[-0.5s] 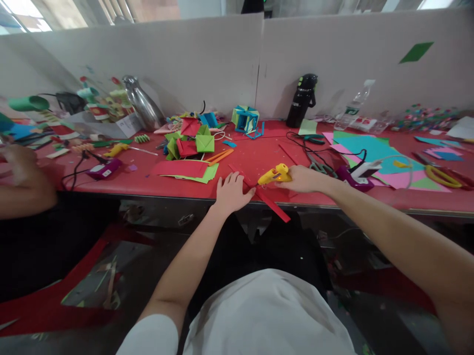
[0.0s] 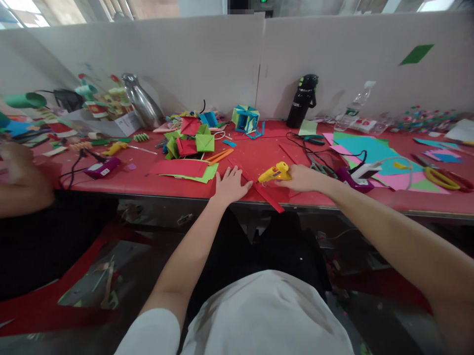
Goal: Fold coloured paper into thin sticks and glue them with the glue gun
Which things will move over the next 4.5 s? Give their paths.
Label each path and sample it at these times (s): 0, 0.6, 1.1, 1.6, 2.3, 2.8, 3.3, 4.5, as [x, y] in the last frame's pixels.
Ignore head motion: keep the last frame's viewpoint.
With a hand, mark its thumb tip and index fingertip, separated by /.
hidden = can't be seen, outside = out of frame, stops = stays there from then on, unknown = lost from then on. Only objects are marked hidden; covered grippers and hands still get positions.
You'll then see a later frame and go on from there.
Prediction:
yellow glue gun: [276, 173] [279, 173] [283, 174] [285, 175] [295, 179] [311, 137] [305, 134] [307, 132]
folded red paper strip: [262, 191] [259, 188] [255, 183] [253, 179] [252, 177] [256, 186] [261, 196] [261, 195]
left hand: [253, 181]/[242, 170] [251, 179]/[241, 168] [248, 174]/[239, 165] [247, 172]/[238, 162] [246, 170]/[238, 161] [248, 177]/[241, 168] [253, 188]/[243, 178] [251, 189]/[243, 178]
right hand: [273, 183]/[284, 183] [277, 182]/[289, 181] [283, 184]/[294, 184] [288, 184]/[295, 184] [299, 189]/[306, 187] [307, 145]/[311, 139] [301, 141]/[303, 138] [310, 142]/[309, 139]

